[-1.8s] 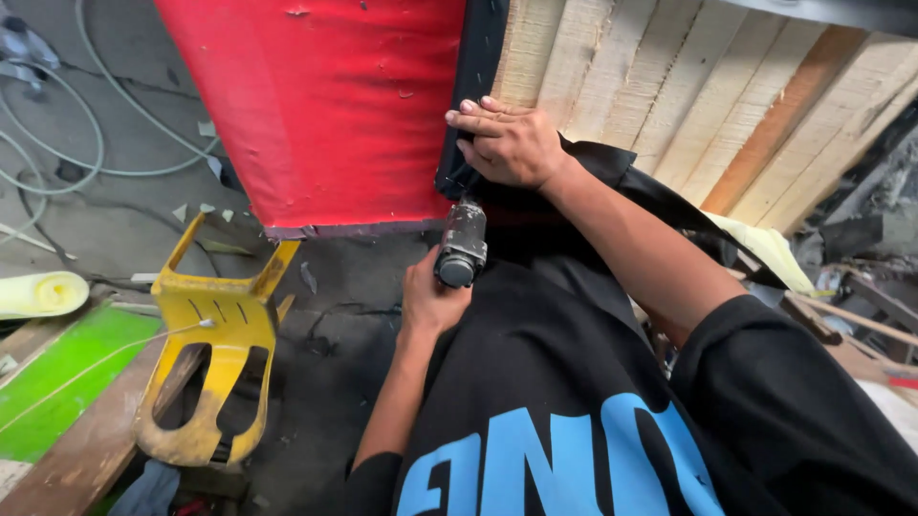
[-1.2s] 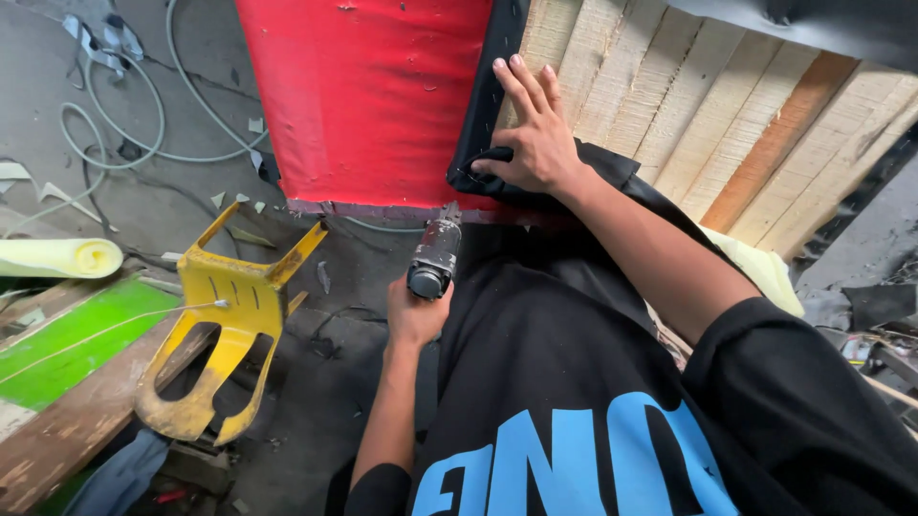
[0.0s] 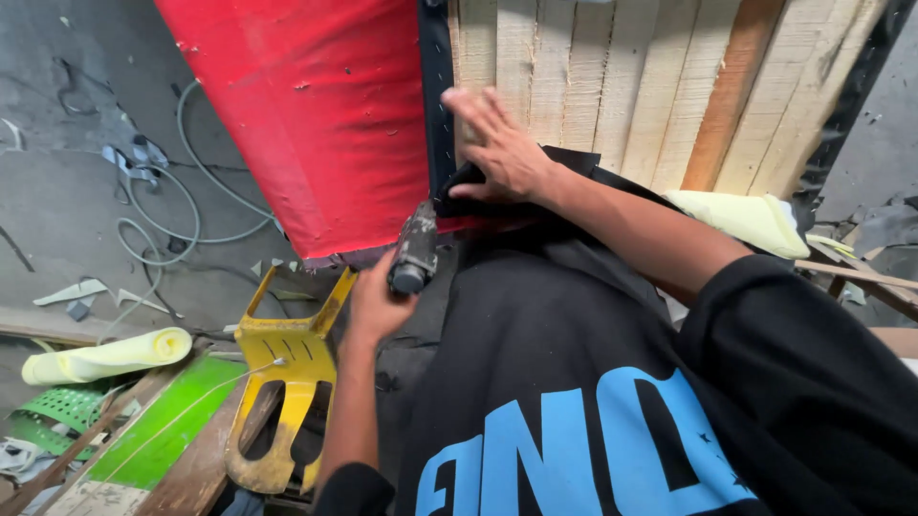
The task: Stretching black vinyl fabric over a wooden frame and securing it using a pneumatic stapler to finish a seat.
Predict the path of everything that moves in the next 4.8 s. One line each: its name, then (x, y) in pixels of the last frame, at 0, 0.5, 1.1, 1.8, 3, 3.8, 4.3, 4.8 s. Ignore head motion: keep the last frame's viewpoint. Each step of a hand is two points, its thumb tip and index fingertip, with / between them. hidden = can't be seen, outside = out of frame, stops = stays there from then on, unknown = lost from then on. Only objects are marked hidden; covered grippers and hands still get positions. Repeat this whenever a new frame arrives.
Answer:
pneumatic stapler: (415, 251) (463, 277) (473, 247) (510, 248) (397, 199) (397, 199) hidden hidden
wooden seat with black vinyl cover: (638, 79) (638, 79) (638, 79) (638, 79) outside outside outside outside
left hand: (412, 293)/(406, 246) (478, 299)/(471, 295) (488, 272)/(482, 275) (523, 271)/(516, 256) (435, 154)/(419, 151) outside unknown
right hand: (448, 196)/(466, 156) (495, 181)/(500, 174) (485, 174)/(493, 163) (482, 174)/(482, 153) (886, 196)/(883, 193) outside unknown

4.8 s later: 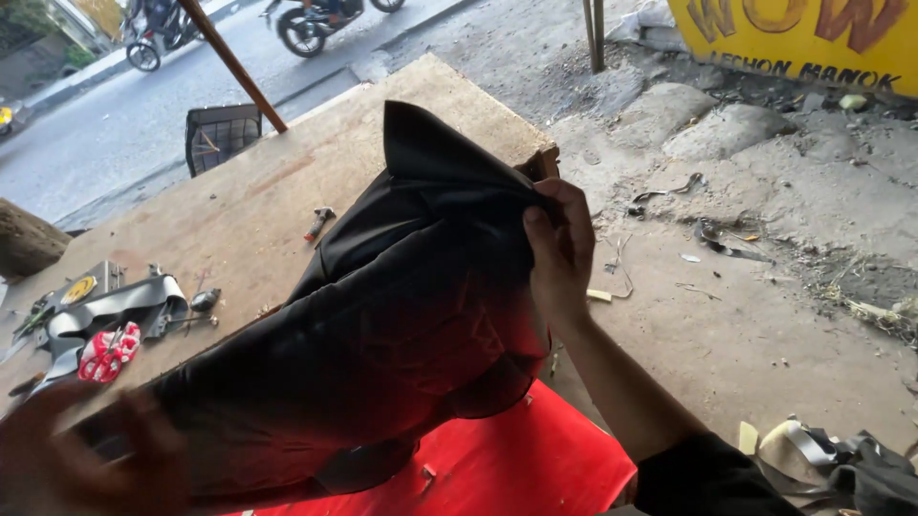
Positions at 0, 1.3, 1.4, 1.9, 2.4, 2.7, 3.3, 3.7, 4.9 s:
wooden seat with black vinyl cover: (359, 337) (431, 334) (431, 340) (430, 338) (430, 341) (430, 354) (429, 360) (456, 384) (518, 491)
right hand: (535, 214)/(540, 195) (570, 242)/(552, 255) (579, 247)/(554, 255) (562, 261)/(577, 251) (567, 246)/(566, 247) (566, 245)/(579, 254) (570, 254)/(587, 275) (607, 272)/(633, 282) outside/(768, 513)

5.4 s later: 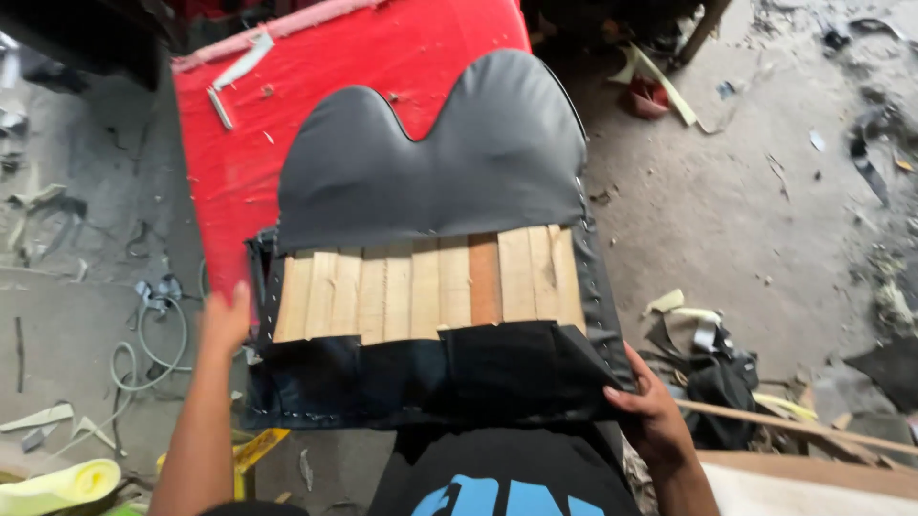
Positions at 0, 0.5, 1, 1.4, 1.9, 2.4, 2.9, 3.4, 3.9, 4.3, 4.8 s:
pneumatic stapler: (260, 280) (260, 280) (260, 280) (258, 250) (349, 305) (446, 300) (463, 297) (483, 291) (493, 297) (491, 294) (464, 302)
wooden seat with black vinyl cover: (430, 251) (397, 173) (382, 94) (384, 112) (412, 122) stops
left hand: (248, 282)/(237, 300) (266, 213)/(277, 238) (265, 160)/(246, 155) (306, 274)/(267, 241) (369, 339)/(358, 339) (449, 339)/(446, 332) (464, 326)/(465, 318) (485, 327)/(480, 315) (498, 327)/(480, 314) (490, 328)/(480, 308) (469, 330)/(466, 322)
right hand: (606, 397)/(613, 344) (548, 322)/(550, 293) (484, 270)/(496, 254) (467, 270)/(498, 250) (467, 268)/(479, 204) (471, 265)/(476, 210) (472, 262)/(477, 208) (476, 261)/(480, 209) (474, 253)/(485, 202) (474, 251)/(486, 202) (478, 241)/(485, 201)

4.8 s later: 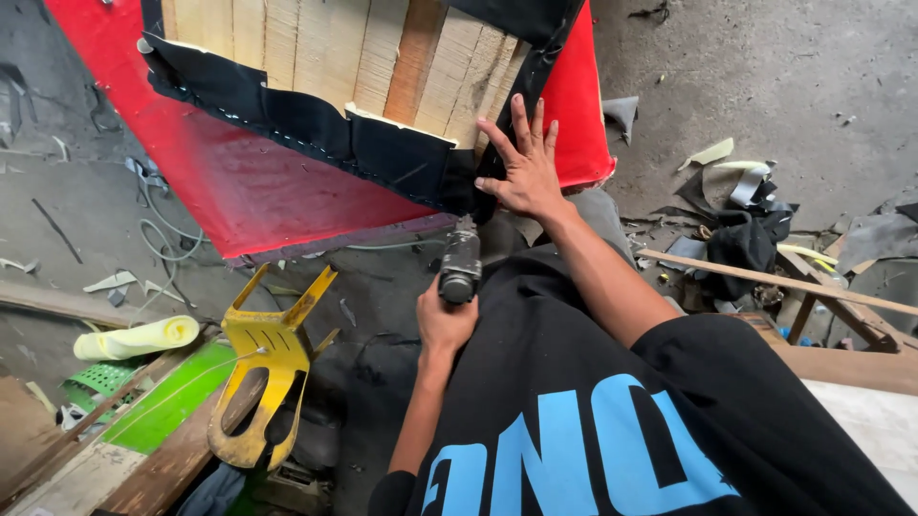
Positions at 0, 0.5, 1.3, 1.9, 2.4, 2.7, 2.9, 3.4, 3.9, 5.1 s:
pneumatic stapler: (460, 262) (445, 268) (310, 251) (255, 204) (251, 217) stops
wooden seat with black vinyl cover: (359, 50) (365, 49) outside outside outside outside outside outside (440, 52) (418, 66)
left hand: (469, 291)/(464, 278) (455, 299)/(450, 288) (327, 269)/(311, 256) (295, 204)/(250, 205) (281, 206)/(237, 203) (367, 187)/(368, 178) (341, 173)/(341, 162) (263, 60)/(235, 44) (335, 216)/(321, 196) (584, 159)/(598, 131)
right hand: (472, 184)/(480, 119) (477, 184)/(479, 118) (484, 173)/(487, 118) (515, 161)/(551, 123) outside outside outside (704, 107)/(727, 129) (546, 206)/(612, 220) (826, 136)/(810, 144)

